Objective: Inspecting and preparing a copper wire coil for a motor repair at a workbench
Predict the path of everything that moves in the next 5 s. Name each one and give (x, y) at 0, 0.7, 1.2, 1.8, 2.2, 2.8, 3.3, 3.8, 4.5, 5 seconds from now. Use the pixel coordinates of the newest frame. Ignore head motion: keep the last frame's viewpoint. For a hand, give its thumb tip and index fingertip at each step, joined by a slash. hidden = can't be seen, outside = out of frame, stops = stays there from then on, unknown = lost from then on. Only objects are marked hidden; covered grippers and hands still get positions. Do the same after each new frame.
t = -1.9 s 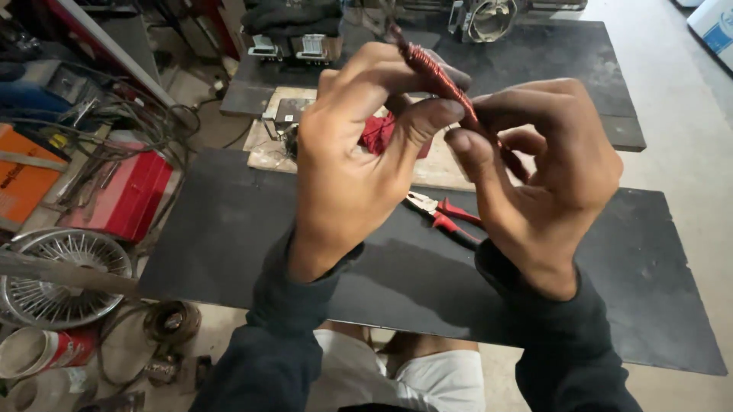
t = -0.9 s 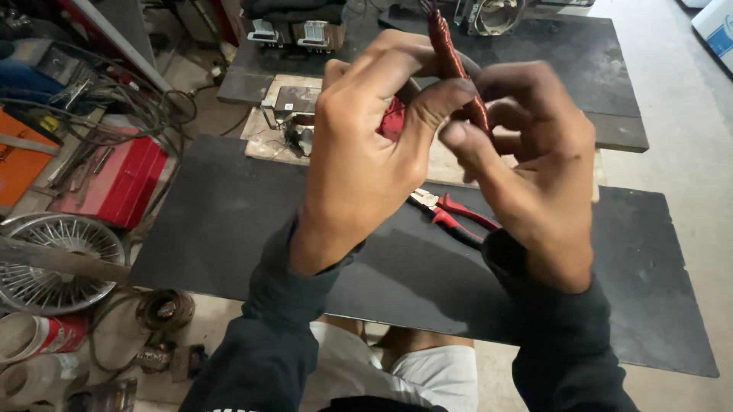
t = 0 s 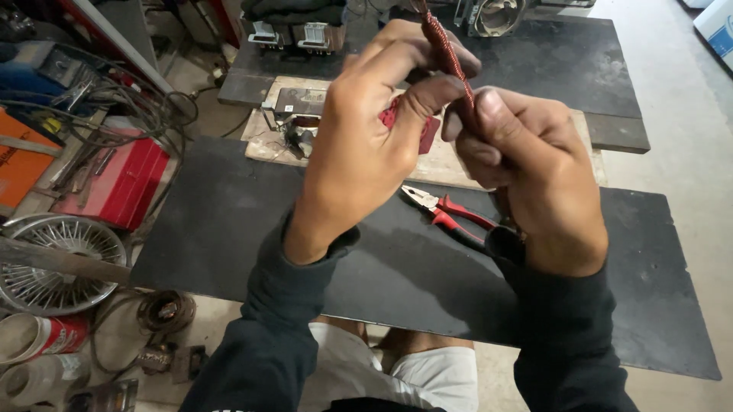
wound copper wire bundle: (478, 120) (472, 119) (470, 117) (470, 114) (481, 115) (471, 117) (475, 117) (463, 111) (476, 104) (468, 108)
left hand: (458, 75)/(465, 73) (442, 63)/(450, 64) (453, 72)/(456, 67) (447, 69)/(447, 74) (423, 68)/(448, 72) (436, 79)/(441, 70) (433, 73)/(435, 74) (419, 72)/(422, 72) (433, 60)/(437, 62) (423, 69)/(428, 64)
right hand: (486, 96)/(449, 137) (443, 109)/(448, 98) (450, 107)/(458, 97) (463, 99)/(449, 97) (454, 99)/(468, 106) (476, 86)/(452, 138) (436, 96)/(464, 96) (459, 88)/(438, 112) (452, 81)/(459, 86) (467, 72)/(442, 109)

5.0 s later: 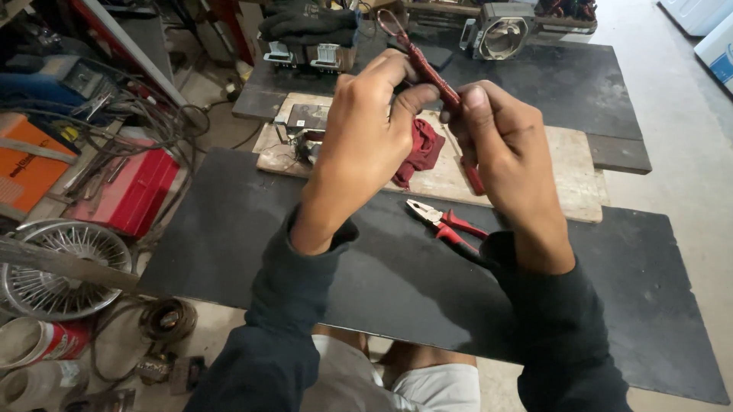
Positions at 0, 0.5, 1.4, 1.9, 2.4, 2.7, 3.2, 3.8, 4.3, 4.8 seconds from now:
wound copper wire bundle: (472, 124) (421, 213) (384, 267) (384, 260) (389, 247) (386, 244) (394, 244) (383, 251) (375, 248) (384, 249)
left hand: (430, 86)/(435, 83) (362, 204)/(372, 203) (323, 278)/(336, 267) (333, 274)/(335, 261) (336, 278)/(336, 264) (327, 279)/(328, 265) (340, 276)/(336, 260) (340, 275)/(336, 260) (332, 273)/(333, 256) (338, 275)/(331, 262)
right hand: (471, 90)/(447, 124) (392, 201)/(416, 226) (365, 270)/(357, 262) (366, 264)/(357, 262) (364, 267)/(371, 256) (353, 269)/(351, 249) (358, 272)/(358, 253) (357, 259)/(354, 258) (352, 252)/(358, 257) (353, 257)/(381, 266)

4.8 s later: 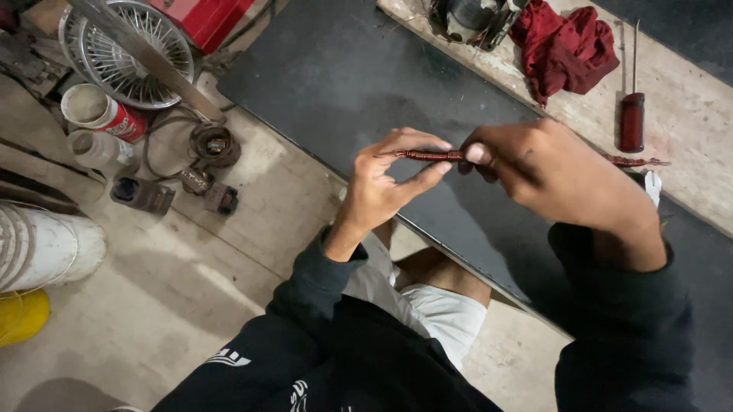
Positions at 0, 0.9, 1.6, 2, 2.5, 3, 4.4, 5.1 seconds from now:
wound copper wire bundle: (518, 159) (507, 162) (520, 149) (518, 151) (520, 162) (507, 177) (506, 164) (511, 147)
left hand: (444, 166)/(445, 147) (440, 153)/(446, 138) (447, 158)/(446, 143) (447, 157)/(446, 142) (452, 165)/(454, 150) (458, 171)/(457, 149) (462, 142)/(469, 125) (454, 141)/(459, 128)
right hand: (474, 152)/(501, 176) (475, 164)/(473, 161) (487, 147)/(478, 156) (475, 156)/(473, 153) (482, 158)/(486, 172) (481, 173)/(487, 168) (486, 151)/(477, 159) (475, 154)/(484, 145)

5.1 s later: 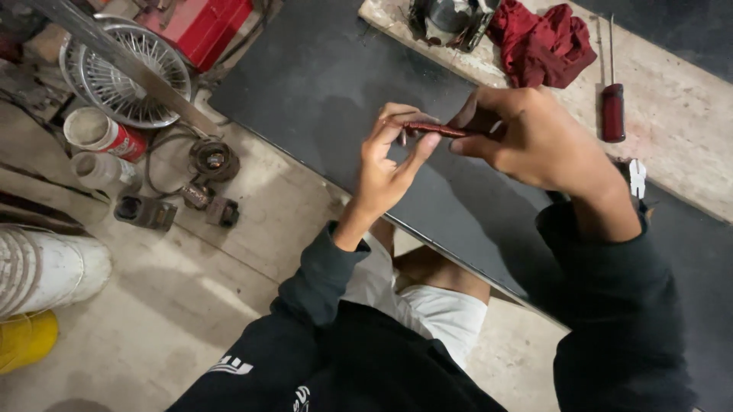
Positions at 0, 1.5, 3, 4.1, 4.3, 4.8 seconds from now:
left hand: (431, 136)/(435, 123) (435, 131)/(439, 120) (434, 120)/(437, 111) (444, 131)/(437, 120) (448, 137)/(439, 123) (442, 139)/(443, 124)
right hand: (453, 148)/(461, 139) (460, 132)/(461, 144) (459, 130)/(461, 143) (455, 128)/(451, 127) (454, 135)/(454, 125) (454, 145)/(462, 130)

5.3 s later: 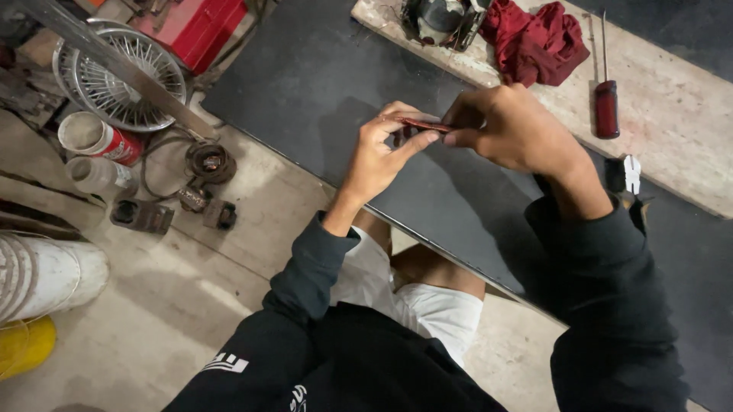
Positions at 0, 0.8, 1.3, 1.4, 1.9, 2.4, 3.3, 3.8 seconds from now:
wound copper wire bundle: (479, 135) (468, 127) (464, 118) (465, 115) (464, 116) (464, 120) (476, 102) (469, 113)
left hand: (435, 136)/(435, 121) (430, 119)/(432, 107) (428, 105)/(431, 92) (428, 104)/(428, 95) (424, 95)/(432, 90) (425, 98)/(431, 83) (424, 98)/(425, 85) (425, 96)/(415, 92)
right hand: (443, 143)/(451, 130) (438, 134)/(441, 120) (444, 110)/(447, 128) (438, 125)/(443, 101) (442, 105)/(447, 112) (446, 96)/(453, 123) (442, 94)/(442, 95) (442, 97)/(452, 113)

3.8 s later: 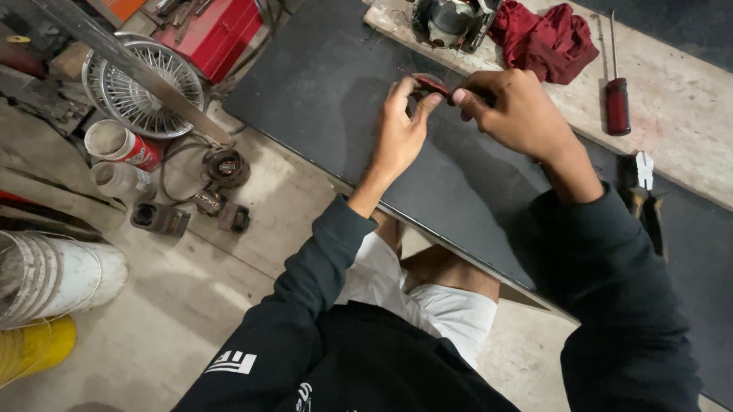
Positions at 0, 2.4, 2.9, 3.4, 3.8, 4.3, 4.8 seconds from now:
wound copper wire bundle: (481, 110) (472, 96) (450, 117) (471, 99) (457, 108) (462, 118) (444, 220)
right hand: (454, 94)/(464, 110) (446, 97)/(435, 82) (422, 124)/(415, 116) (441, 120)/(425, 98) (418, 126)/(408, 109) (425, 138)/(411, 124) (408, 247)/(391, 235)

